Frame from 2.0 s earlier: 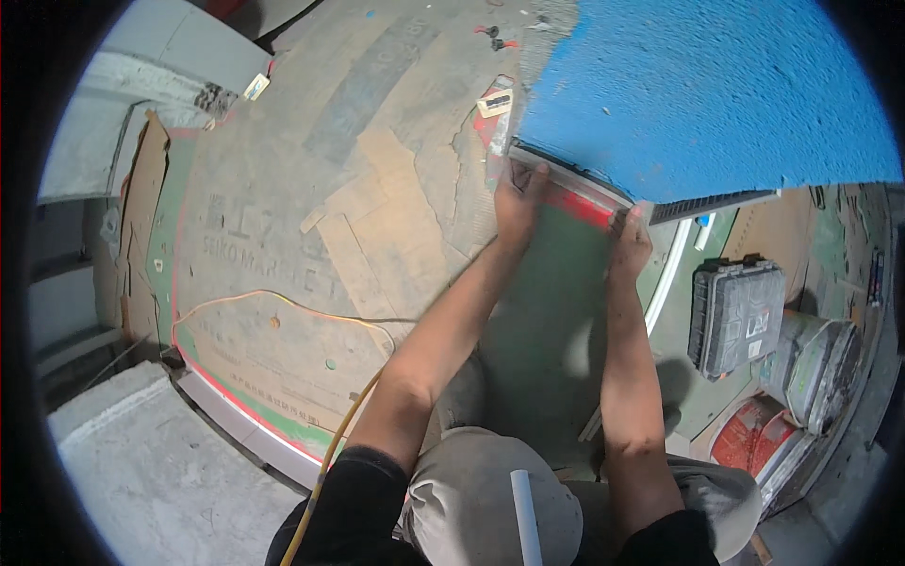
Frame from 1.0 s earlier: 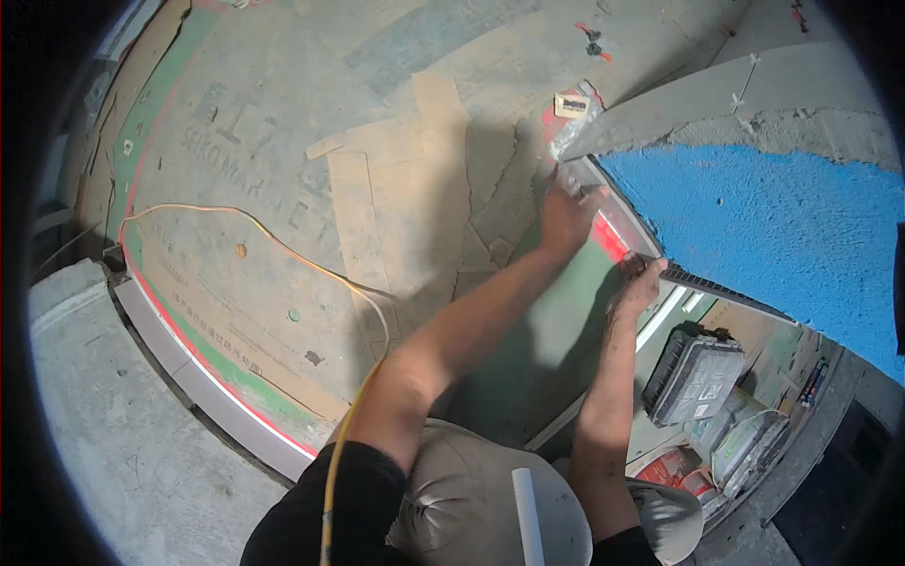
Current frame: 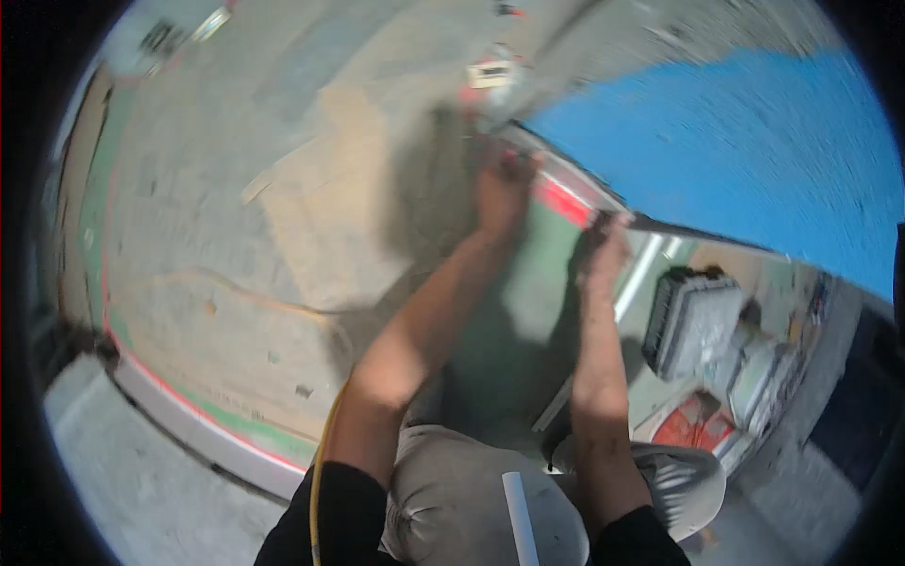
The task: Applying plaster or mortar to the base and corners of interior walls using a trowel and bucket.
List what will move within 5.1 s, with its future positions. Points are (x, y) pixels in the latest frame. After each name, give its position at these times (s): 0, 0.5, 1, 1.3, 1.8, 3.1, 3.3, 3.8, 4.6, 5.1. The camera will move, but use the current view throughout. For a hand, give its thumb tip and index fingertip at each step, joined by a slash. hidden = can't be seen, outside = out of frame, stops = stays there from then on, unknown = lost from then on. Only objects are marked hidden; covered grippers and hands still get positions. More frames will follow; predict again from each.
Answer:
narrow grey skirting tile: (564, 174) (546, 169) (546, 170) (548, 172) (553, 176) (523, 170) (545, 176) (551, 177) (558, 176) (573, 178)
left hand: (529, 160)/(510, 151) (517, 147)/(506, 139) (484, 131)/(468, 128) (482, 129)/(476, 134) (486, 134)/(477, 136) (499, 142)/(493, 142) (515, 148)/(506, 141) (517, 145)/(502, 140) (513, 155)/(499, 140) (526, 147)/(510, 141)
right hand: (615, 214)/(594, 211) (585, 215)/(588, 206) (578, 197)/(580, 198) (575, 195)/(580, 198) (576, 198)/(590, 194) (575, 207)/(572, 201) (587, 213)/(582, 208) (602, 209)/(590, 204) (512, 238)/(516, 250) (496, 222)/(498, 208)

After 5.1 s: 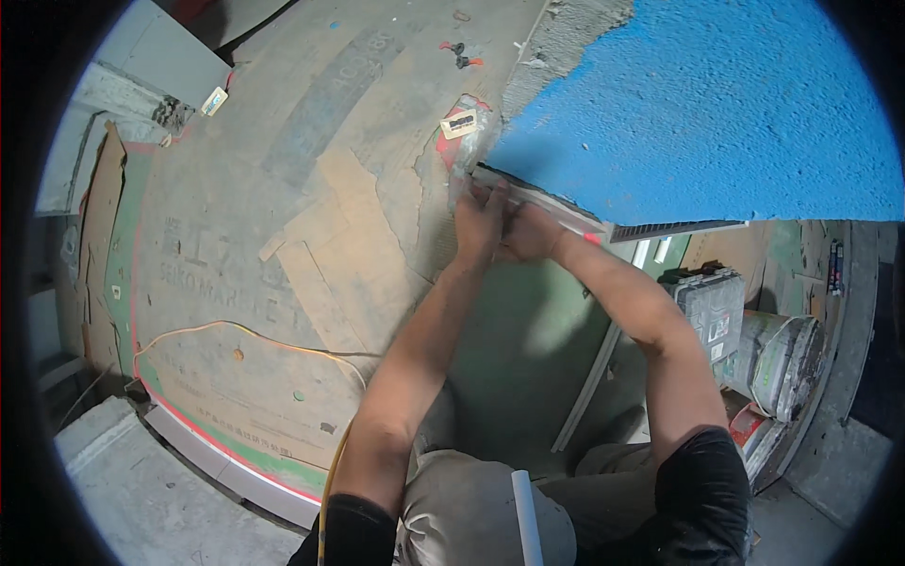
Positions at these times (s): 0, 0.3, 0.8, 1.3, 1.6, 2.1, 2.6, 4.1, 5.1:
wooden-handled trowel: (744, 518) (744, 518) (744, 518) (746, 503) (737, 491) (724, 529) (713, 434) (630, 251) (619, 247)
narrow grey skirting tile: (544, 205) (534, 206) (524, 206) stops
left hand: (495, 185)/(484, 182) (494, 191)/(476, 184) (453, 255)/(459, 246) (526, 284)/(524, 284) (653, 304)/(658, 299) (661, 532)/(674, 507) (638, 503)/(634, 492) (635, 483)/(629, 471) (638, 472)/(640, 455)
right hand: (483, 258)/(484, 245) (477, 261)/(476, 244) (623, 364)/(630, 361) (739, 491)/(740, 500) (712, 508)/(713, 513) (697, 536)/(694, 540) (709, 464)/(691, 468) (640, 304)/(648, 282) (634, 300)/(646, 277)

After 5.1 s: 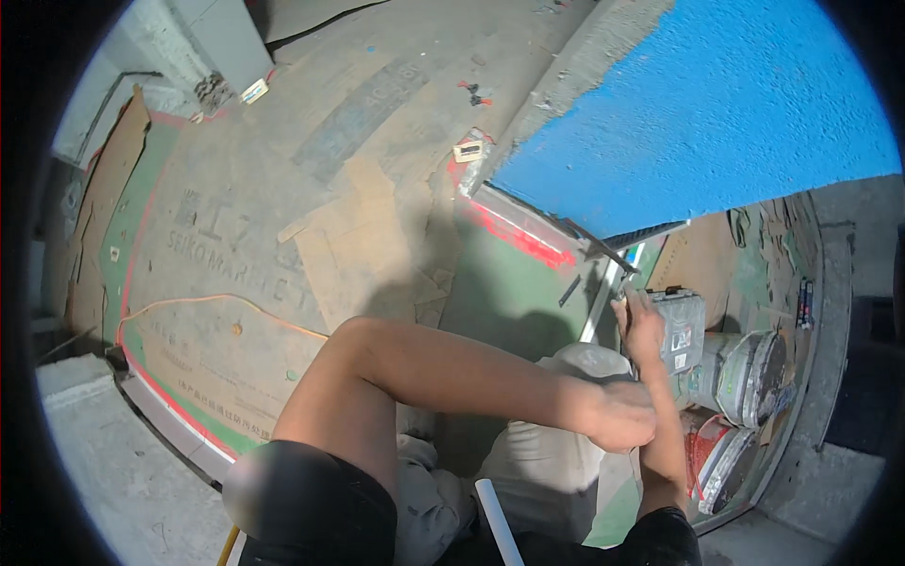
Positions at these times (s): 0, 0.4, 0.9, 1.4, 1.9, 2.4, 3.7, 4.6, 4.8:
wooden-handled trowel: (608, 256) (553, 312) (596, 344) (741, 492) (736, 488) (746, 520) (736, 525) (716, 518) (716, 518)
left hand: (622, 448)/(624, 433) (635, 481)/(632, 456) (627, 473)/(643, 469) (479, 407)/(457, 397) (840, 483)/(831, 440) outside/(747, 564) unknown
right hand: (618, 307)/(629, 289) (578, 357)/(575, 343) (610, 386)/(613, 377) (714, 508)/(708, 506) (721, 492)/(714, 491) (732, 522)/(726, 526) (712, 540)/(702, 546) (656, 467)/(678, 455) (663, 446)/(677, 442)

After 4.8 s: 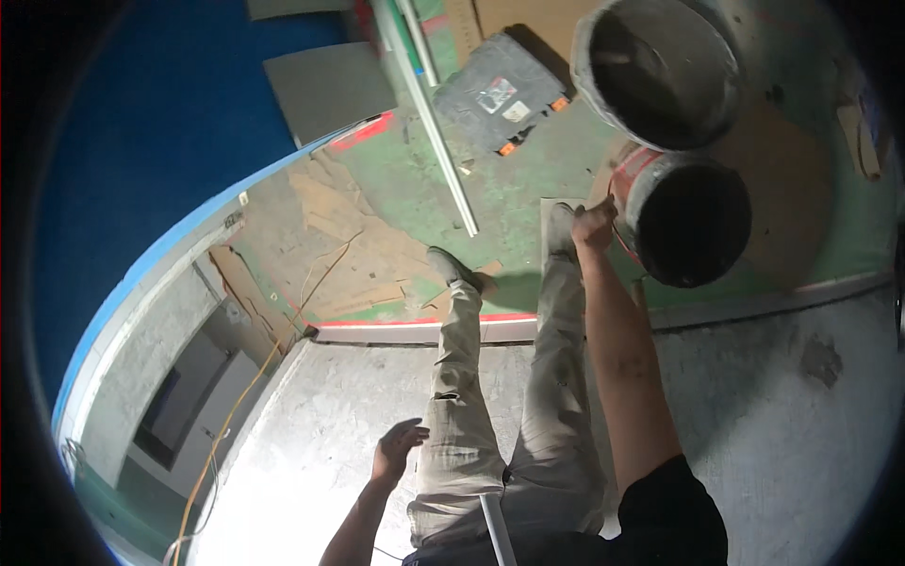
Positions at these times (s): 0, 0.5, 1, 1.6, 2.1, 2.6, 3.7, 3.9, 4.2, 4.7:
red mortar bucket: (679, 216) (679, 216) (679, 216) (679, 216) (666, 226) (705, 204) (351, 334) (317, 355) (275, 357) (245, 299)
yellow electrical cord: (254, 379) (254, 379) (254, 379) (254, 379) (254, 379) (254, 379) (180, 431) (282, 308) stops
left hand: (411, 432)/(416, 423) (416, 424)/(425, 413) (409, 420)/(416, 412) (414, 422)/(420, 413) (416, 415)/(420, 403) (430, 416)/(439, 398) (203, 458)/(179, 420) (275, 416)/(277, 411) (308, 445)/(312, 442) (315, 446)/(321, 442)
right hand: (575, 206)/(604, 193) (578, 271)/(585, 267) (582, 214)/(593, 208) (533, 259)/(551, 229) (592, 224)/(596, 227) (735, 218)/(718, 202) (330, 372)/(348, 372) (288, 376)/(300, 377) (256, 371)/(262, 374) (221, 310)/(227, 316)

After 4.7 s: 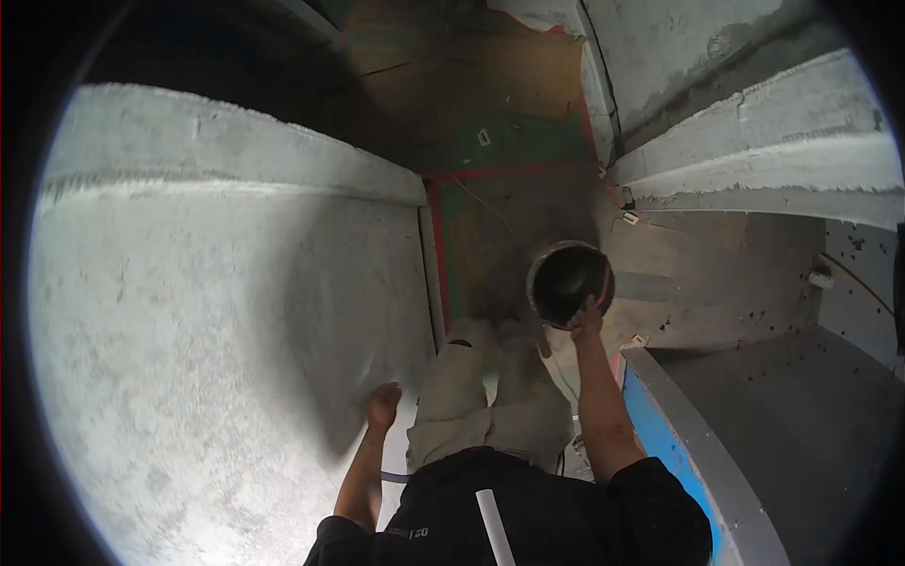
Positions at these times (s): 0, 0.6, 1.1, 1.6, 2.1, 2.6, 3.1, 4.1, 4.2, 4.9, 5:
red mortar bucket: (570, 284) (617, 280) (600, 267) stops
left hand: (400, 391)/(394, 382) (423, 240)/(427, 236) (463, 235)/(455, 238) (527, 198)/(507, 173) (523, 201)/(508, 175) (521, 206)/(506, 175) (533, 204)/(518, 175) (501, 196)/(502, 179) (509, 202)/(511, 186) stops
right hand: (591, 293)/(585, 305) (635, 293)/(630, 298) (505, 220)/(500, 228) (504, 249)/(504, 256) (526, 220)/(527, 222) (543, 202)/(547, 205) (555, 199)/(557, 191) (545, 202)/(551, 197) (548, 204)/(555, 199) (534, 207)/(542, 199) (534, 206)/(542, 199)

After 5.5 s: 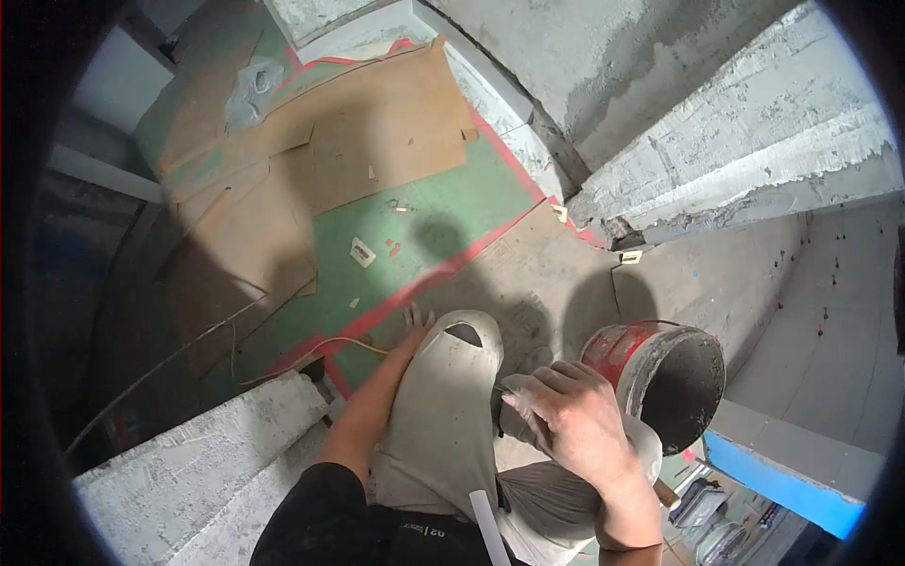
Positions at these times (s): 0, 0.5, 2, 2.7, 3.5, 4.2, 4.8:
wooden-handled trowel: (665, 492) (665, 492) (665, 492) (665, 492) (665, 492) (662, 464) (660, 441)
right hand: (517, 410)/(523, 394) (505, 427)/(495, 385) (508, 459)/(488, 413) (517, 462)/(478, 425) (504, 475)/(481, 439) (660, 436)/(680, 417) (627, 488)/(645, 474)

